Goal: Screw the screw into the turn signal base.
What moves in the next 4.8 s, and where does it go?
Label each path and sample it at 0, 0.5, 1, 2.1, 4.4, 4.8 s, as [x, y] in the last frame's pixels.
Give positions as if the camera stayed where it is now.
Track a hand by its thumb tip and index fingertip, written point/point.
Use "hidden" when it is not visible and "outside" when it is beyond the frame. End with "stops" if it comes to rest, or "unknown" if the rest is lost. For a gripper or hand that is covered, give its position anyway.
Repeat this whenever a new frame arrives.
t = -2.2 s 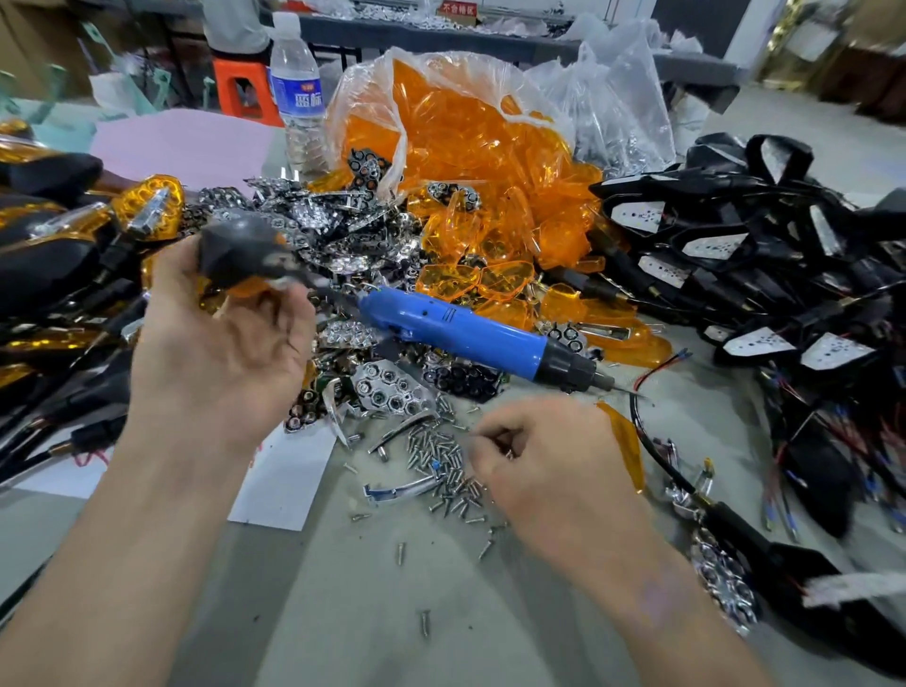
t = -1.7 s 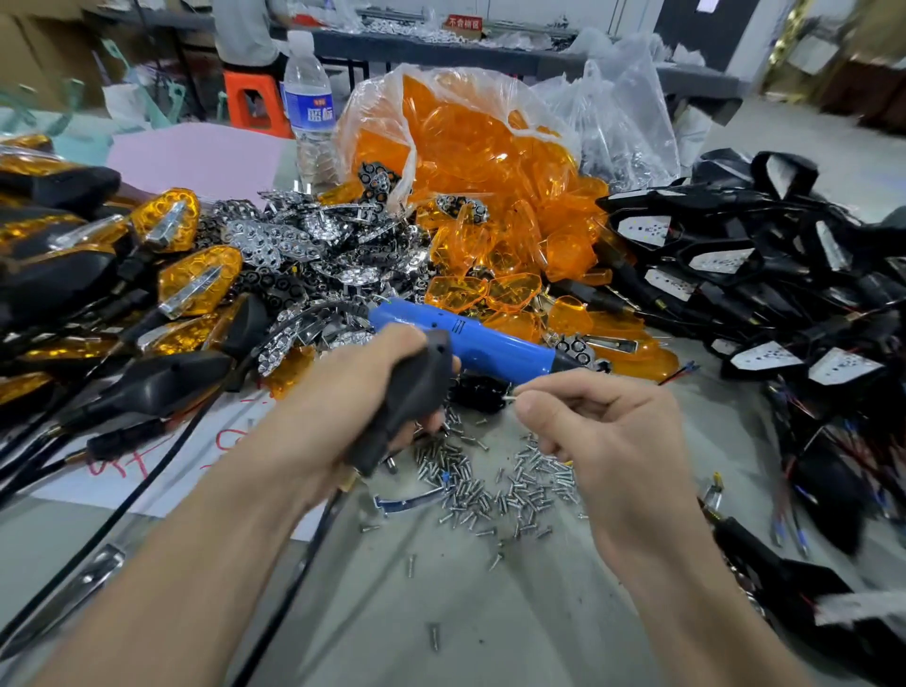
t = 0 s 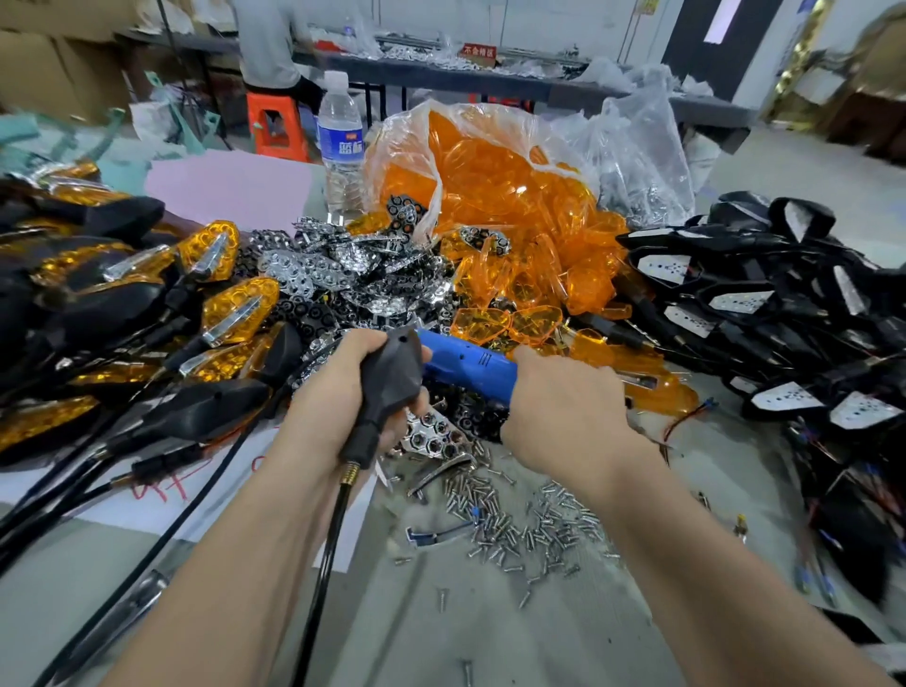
black turn signal with amber lens: hidden hidden [393, 403] [423, 418] [364, 380] [373, 364]
blue electric screwdriver: [498, 377] [565, 302] [738, 283] [641, 374] [672, 398] [626, 424]
right hand: [509, 409]/[514, 367] [604, 341]/[577, 261] [576, 297]/[668, 235] [616, 338]/[616, 342] [643, 404]/[624, 320] [575, 379]/[601, 383]

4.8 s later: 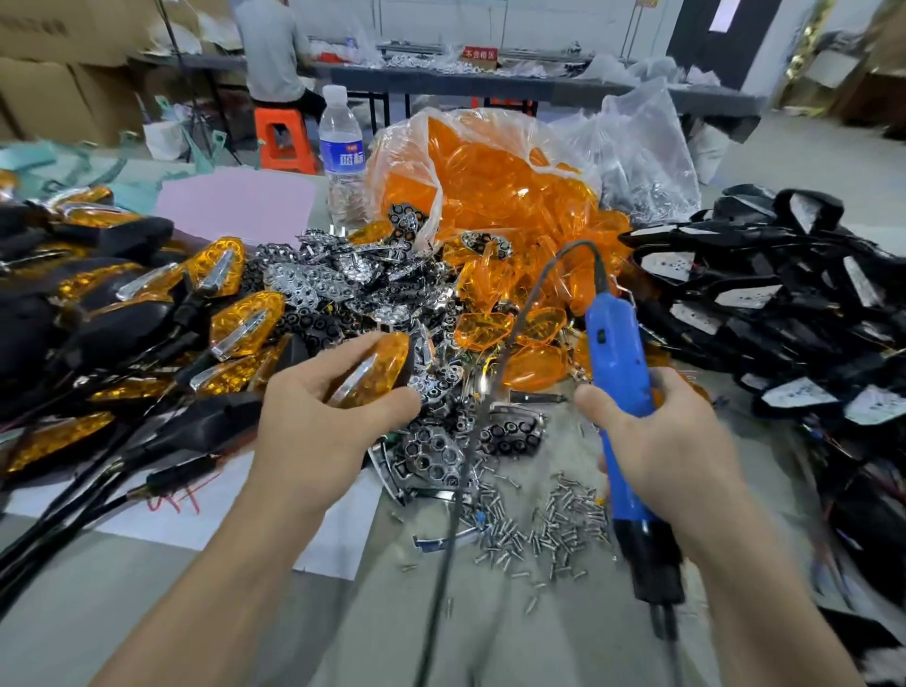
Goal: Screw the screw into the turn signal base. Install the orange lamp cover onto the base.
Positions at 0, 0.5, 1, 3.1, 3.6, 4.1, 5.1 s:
black turn signal with amber lens: [374, 373] [417, 401] [434, 419] [449, 412] [462, 401] [473, 391] [82, 277]
blue electric screwdriver: [628, 425] [618, 410] [624, 523] stops
left hand: [431, 399]/[401, 335] [433, 434]/[460, 384] [455, 449]/[486, 418] [428, 461]/[484, 354] unknown
right hand: [576, 381]/[604, 384] [576, 407]/[611, 370] [448, 420]/[431, 371] [434, 441]/[440, 388] unknown

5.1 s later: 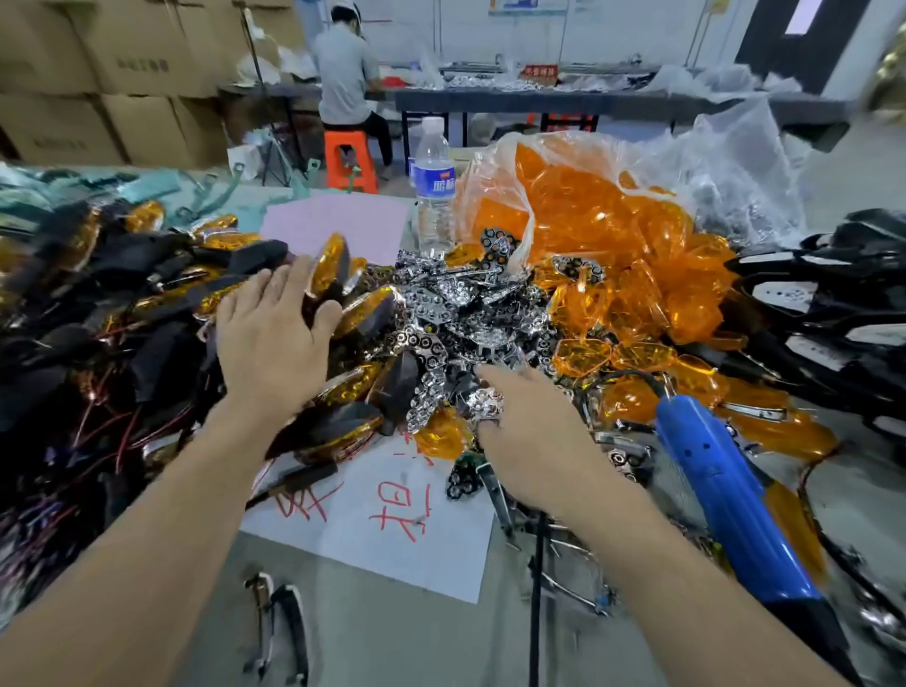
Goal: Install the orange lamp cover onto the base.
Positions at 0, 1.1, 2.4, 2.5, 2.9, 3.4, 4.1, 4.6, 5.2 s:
black turn signal with amber lens: [234, 300] [261, 320] stops
orange lamp cover: hidden hidden hidden hidden hidden [540, 372] [564, 388] [589, 401] [605, 431]
chrome trim strip: hidden hidden hidden hidden hidden hidden [624, 383] [605, 406] [655, 394]
left hand: [332, 299]/[302, 261] [522, 397]/[522, 382] [542, 428]/[536, 397] [541, 426]/[537, 395] [612, 425]/[584, 333] [551, 379]/[553, 346] [568, 408]/[569, 388] [592, 409]/[593, 397] [597, 443]/[633, 420]
right hand: [490, 415]/[472, 359] [644, 372]/[602, 361] [662, 400]/[639, 378] [659, 390]/[631, 364] [656, 384]/[631, 313] [629, 392]/[607, 396] [638, 419]/[642, 419] [608, 433]/[614, 442] [631, 425]/[626, 435]

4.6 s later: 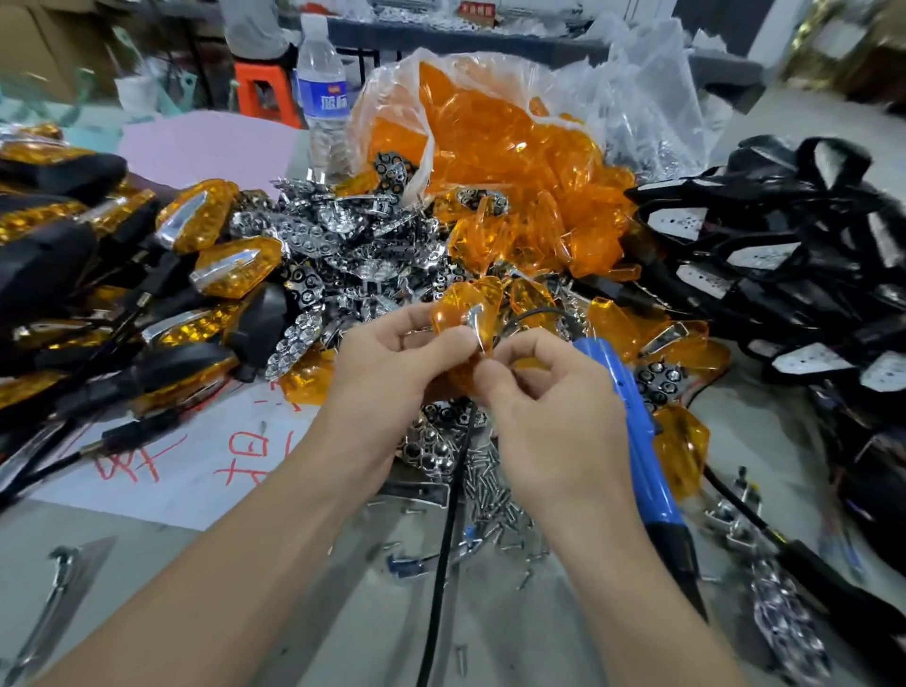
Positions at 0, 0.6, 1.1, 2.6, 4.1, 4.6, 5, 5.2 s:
orange lamp cover: [464, 329] [479, 360] [487, 370] [483, 353] [469, 351] [465, 355] [438, 367] [441, 377]
chrome trim strip: [477, 331] [531, 316] [511, 344] [513, 337] [490, 343] [478, 344] [467, 383] [473, 353]
left hand: [468, 338]/[469, 325] [474, 374]/[505, 346] [478, 355]/[500, 353] [497, 396]/[509, 352] [468, 396]/[488, 357] [480, 355]/[498, 348] [487, 355]/[478, 277] [480, 348]/[486, 329]
right hand: [481, 362]/[487, 370] [507, 352]/[501, 363] [516, 365]/[481, 368] [516, 362]/[484, 371] [488, 378]/[471, 389] [478, 378]/[471, 389] [472, 399]/[455, 414] [488, 381]/[484, 386]

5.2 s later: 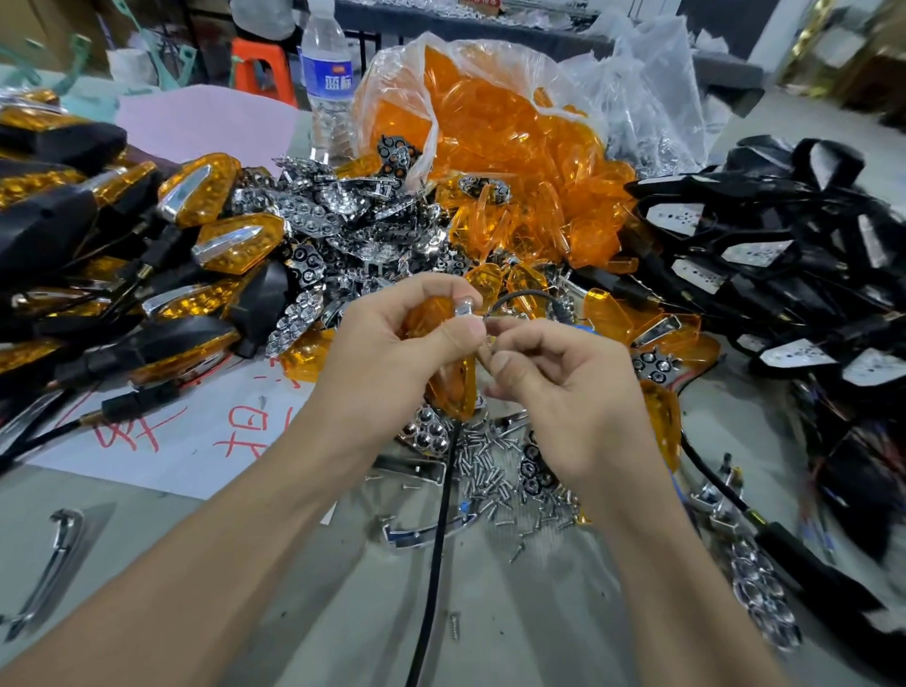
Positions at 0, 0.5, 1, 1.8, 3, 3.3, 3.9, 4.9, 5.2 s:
orange lamp cover: [443, 354] [469, 355] [460, 337] [446, 350] [480, 357] [500, 372] [514, 412] [503, 470] [503, 470]
chrome trim strip: [474, 333] [538, 309] [497, 322] [465, 342] [459, 357] [476, 387] hidden hidden hidden
black turn signal base with white LED board: [797, 354] [797, 354] [797, 354] [797, 354] [797, 354] [797, 354] [797, 354] [772, 379] [751, 380]
left hand: [482, 327]/[488, 308] [473, 362]/[489, 294] [468, 350]/[441, 273] [460, 370]/[461, 297] [466, 376]/[494, 331] [487, 422]/[506, 365] [492, 389]/[510, 351] [571, 396]/[540, 338] [541, 379]/[519, 339]
right hand: [487, 362]/[483, 365] [521, 345]/[515, 336] [493, 360]/[499, 331] [473, 362]/[474, 329] [464, 396]/[471, 353] [485, 404]/[492, 378] [521, 438]/[485, 426] [799, 400]/[750, 326] [760, 376]/[711, 361]

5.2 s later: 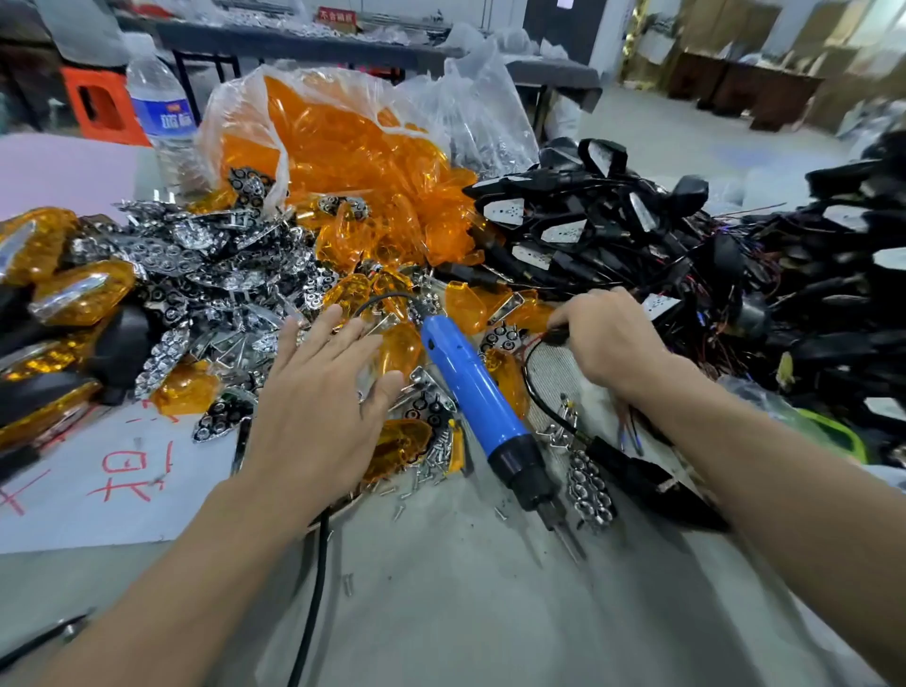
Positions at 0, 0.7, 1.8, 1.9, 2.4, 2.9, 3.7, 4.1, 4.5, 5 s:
black turn signal base with white LED board: [569, 333] [241, 331] [306, 338] [307, 336] [199, 318] [177, 320] [281, 339] [276, 355] [271, 380] [280, 367]
chrome multi-hole reflector: hidden hidden hidden hidden hidden hidden [369, 302] [306, 345] [292, 365] [301, 355]
left hand: [397, 365]/[380, 336] [236, 316]/[272, 295] [331, 373]/[366, 333] [334, 365]/[350, 331] [239, 327]/[254, 332] [206, 316]/[231, 337] [297, 317]/[327, 329] [303, 330]/[329, 337] [313, 336]/[334, 341] [310, 341]/[334, 323]
right hand: [581, 329]/[549, 325] [300, 339]/[323, 293] [327, 338]/[319, 318] [330, 336]/[326, 317] [309, 280]/[280, 275] [250, 257]/[260, 279] [357, 319]/[365, 340] [311, 356]/[327, 358] [299, 370]/[308, 375] [296, 344]/[321, 353]

